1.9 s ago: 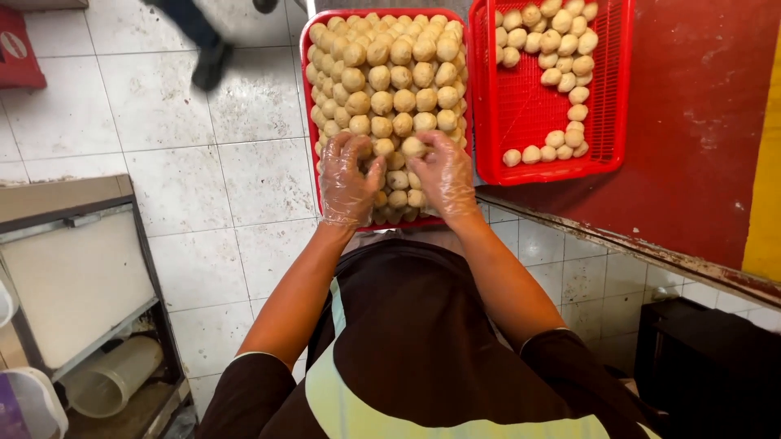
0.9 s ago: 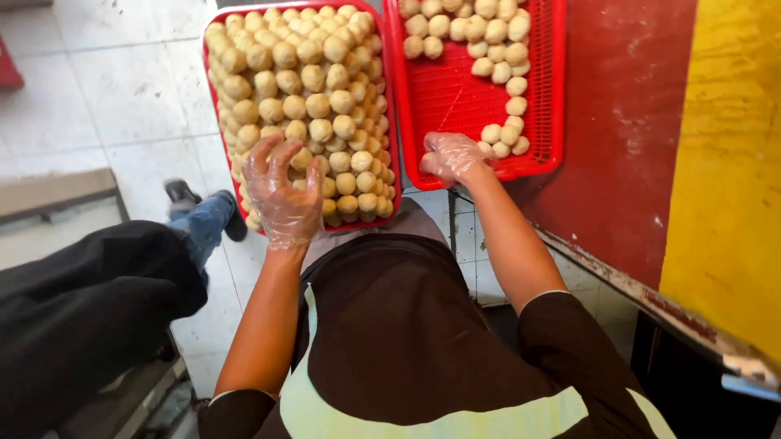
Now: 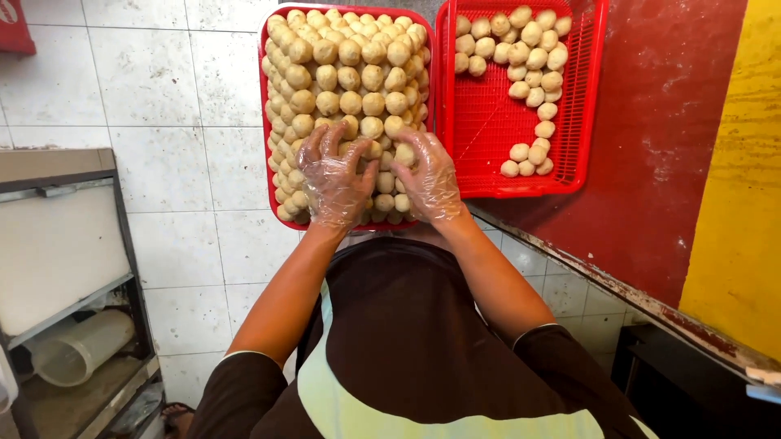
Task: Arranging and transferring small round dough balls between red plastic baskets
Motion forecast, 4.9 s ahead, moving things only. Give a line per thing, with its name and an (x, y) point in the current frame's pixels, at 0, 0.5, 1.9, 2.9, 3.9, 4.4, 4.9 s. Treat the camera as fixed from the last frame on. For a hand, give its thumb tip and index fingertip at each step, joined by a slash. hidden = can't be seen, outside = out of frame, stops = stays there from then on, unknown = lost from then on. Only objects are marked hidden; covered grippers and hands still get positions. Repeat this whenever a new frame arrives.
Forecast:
handful of dough balls: (405, 154) (384, 148) stops
handful of dough balls: (517, 166) (517, 166) (523, 156) (332, 179) hidden hidden hidden
pair of dough balls: hidden hidden hidden (506, 165) (546, 139) (559, 135) (509, 147)
left hand: (375, 162)/(366, 144) (384, 162)/(375, 143) (482, 149)/(475, 149) (316, 189)/(294, 163) (485, 163)/(485, 139) (521, 117)/(536, 96) (520, 141)/(525, 131)
right hand: (388, 165)/(397, 135) (438, 149)/(450, 126) (511, 153)/(512, 143) (328, 187)/(329, 163) (515, 157)/(527, 146) (538, 143)/(540, 149) (533, 113)/(533, 122)

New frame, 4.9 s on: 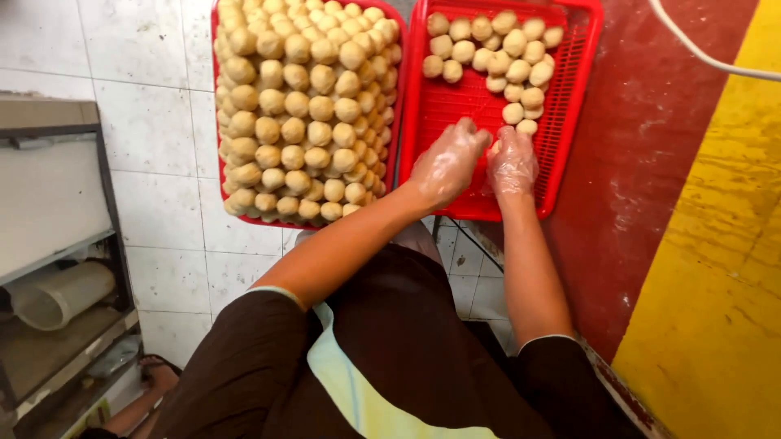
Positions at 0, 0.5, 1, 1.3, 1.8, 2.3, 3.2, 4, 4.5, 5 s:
pair of dough balls: (455, 170) (369, 186) (294, 222) (260, 235) (229, 212) hidden hidden hidden hidden hidden
round dough ball: hidden hidden hidden hidden hidden hidden (505, 130) (494, 173) stops
left hand: (473, 161)/(480, 151) (329, 194)/(314, 182) (295, 231)/(284, 208) (267, 232)/(255, 213) (246, 213)/(224, 194) (294, 200)/(276, 188) (468, 87)/(468, 87) (307, 211)/(298, 198) (304, 227)/(291, 202) (292, 215)/(276, 198)
right hand: (499, 128)/(501, 137) (361, 185)/(379, 163) (304, 220)/(321, 194) (260, 231)/(275, 209) (259, 212)/(263, 192) (489, 122)/(518, 98) (499, 133)/(505, 125) (316, 222)/(331, 200) (319, 215)/(319, 199) (328, 221)/(335, 206)

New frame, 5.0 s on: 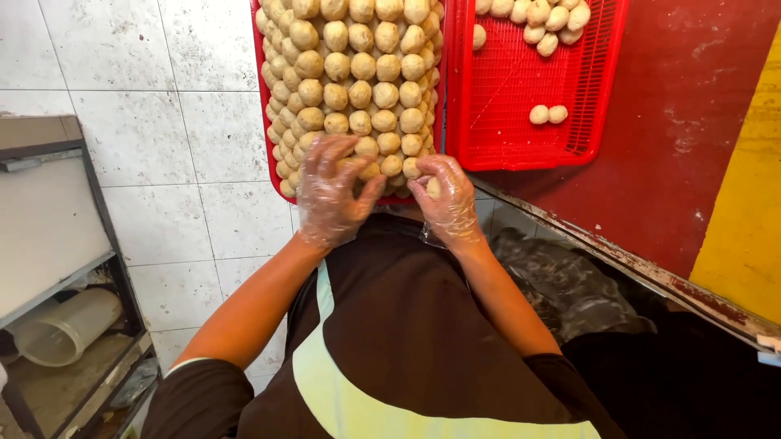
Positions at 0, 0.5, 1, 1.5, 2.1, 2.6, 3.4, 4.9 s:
round dough ball: (538, 115) (538, 115) (538, 115) (498, 109) (436, 48) (340, 24) (363, 24) (363, 24)
round dough ball: (558, 115) hidden hidden hidden (458, 57) (363, 29) (399, 21) (399, 21)
round dough ball: (477, 37) (477, 37) (477, 37) (427, 32) (339, 23) (314, 30) (334, 25) (334, 25)
left hand: (385, 172)/(372, 155) (353, 142)/(322, 120) (515, 77)/(523, 43) (491, 45)/(481, 44) (357, 42)/outside (319, 55)/(306, 3) (339, 51)/outside (442, 87)/(420, 47)
right hand: (408, 179)/(417, 162) (549, 126)/(555, 96) (543, 116)/(540, 96) (493, 117)/(499, 99) (416, 67)/(438, 26) (350, 43)/outside (447, 28)/outside (468, 48)/(485, 18)

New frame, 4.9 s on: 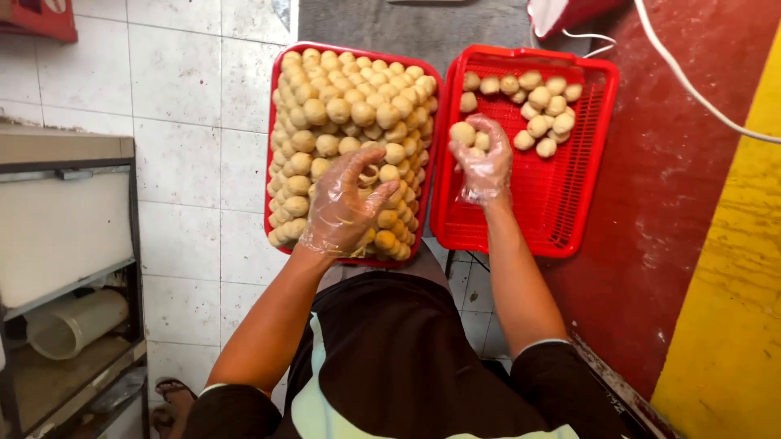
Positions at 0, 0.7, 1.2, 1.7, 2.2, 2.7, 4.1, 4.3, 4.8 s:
pair of dough balls: (470, 137) (336, 141) (370, 146) hidden hidden hidden hidden hidden hidden
round dough ball: hidden hidden hidden hidden hidden hidden (424, 169) (333, 176) (318, 168)
pair of dough balls: (535, 144) (535, 144) (535, 144) (541, 145) (547, 146) (516, 154) (479, 153) (409, 153) (354, 197)
left hand: (399, 183)/(383, 149) (320, 149)/(303, 122) (318, 152)/(297, 119) (430, 156)/(422, 125) (496, 109)/(490, 101) (496, 106)/(498, 87) (441, 189)/(431, 155) (344, 197)/(337, 163) (331, 210)/(331, 184)
right hand: (447, 144)/(466, 122) (334, 155)/(332, 116) (377, 156)/(385, 124) (510, 144)/(521, 129) (534, 155)/(548, 140) (502, 154)/(518, 139) (456, 152)/(486, 128) (388, 159)/(401, 132) (332, 202)/(347, 170)

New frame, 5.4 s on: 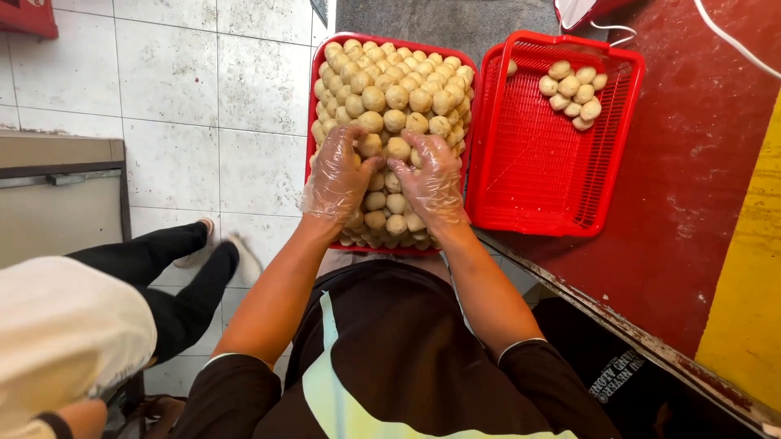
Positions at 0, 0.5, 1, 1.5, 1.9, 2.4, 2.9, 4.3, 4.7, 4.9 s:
pair of dough balls: (405, 151) (421, 153) (447, 161) hidden hidden hidden hidden hidden hidden hidden
handful of dough balls: hidden hidden hidden (580, 112) (580, 112) (574, 104) (559, 115) (413, 181) (443, 181) (453, 194)
left hand: (378, 158)/(363, 131) (378, 161)/(358, 134) (369, 168)/(351, 141) (377, 178)/(353, 151) (391, 183)/(360, 146) (397, 190)/(371, 163) (412, 190)/(390, 169) (383, 187)/(364, 162) (385, 188)/(366, 160) (374, 188)/(363, 164)
right hand: (387, 160)/(405, 135) (410, 164)/(424, 133) (432, 169)/(451, 141) (447, 168)/(465, 146) (535, 145)/(555, 135) (548, 102)/(585, 82) (540, 122)/(551, 110) (402, 193)/(416, 165) (428, 189)/(450, 165) (434, 192)/(455, 165)

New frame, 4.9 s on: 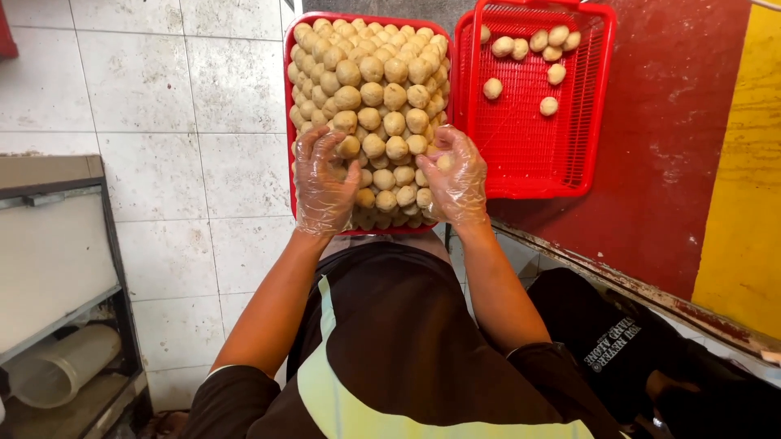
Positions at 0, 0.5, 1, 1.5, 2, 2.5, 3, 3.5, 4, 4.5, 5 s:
handful of dough balls: (439, 160) (350, 170) hidden hidden hidden hidden hidden hidden hidden hidden hidden
round dough ball: (492, 88) (492, 88) (492, 88) (492, 88) (492, 92) (378, 178) (373, 169) stops
round dough ball: (549, 106) (549, 106) hidden hidden hidden hidden (398, 169) stops
round dough ball: (556, 74) (556, 74) (556, 74) (549, 75) (503, 93) (465, 131) (417, 178) (422, 164) stops
handful of dough balls: (550, 43) (550, 43) (550, 43) (550, 43) (550, 43) (550, 43) (550, 43) (550, 43) (555, 38) (528, 49) (495, 119)
left hand: (359, 161)/(344, 135) (338, 185)/(334, 152) (356, 176)/(352, 153) (363, 174)/(358, 151) (357, 175)/(346, 153) (353, 179)/(342, 154) (353, 184)/(338, 157) (356, 181)/(340, 153) (366, 162)/(344, 144) (378, 162)/(363, 148) (348, 183)/(334, 171)
right hand: (420, 161)/(438, 130) (352, 184)/(351, 160) (525, 105)/(541, 88) (539, 84)/(545, 71) (481, 98)/(492, 79) (378, 186)/(375, 169) (391, 180)/(409, 155) (424, 182)/(436, 146) (537, 62)/(566, 24) (516, 67)/(517, 53) (479, 121)/(495, 97)

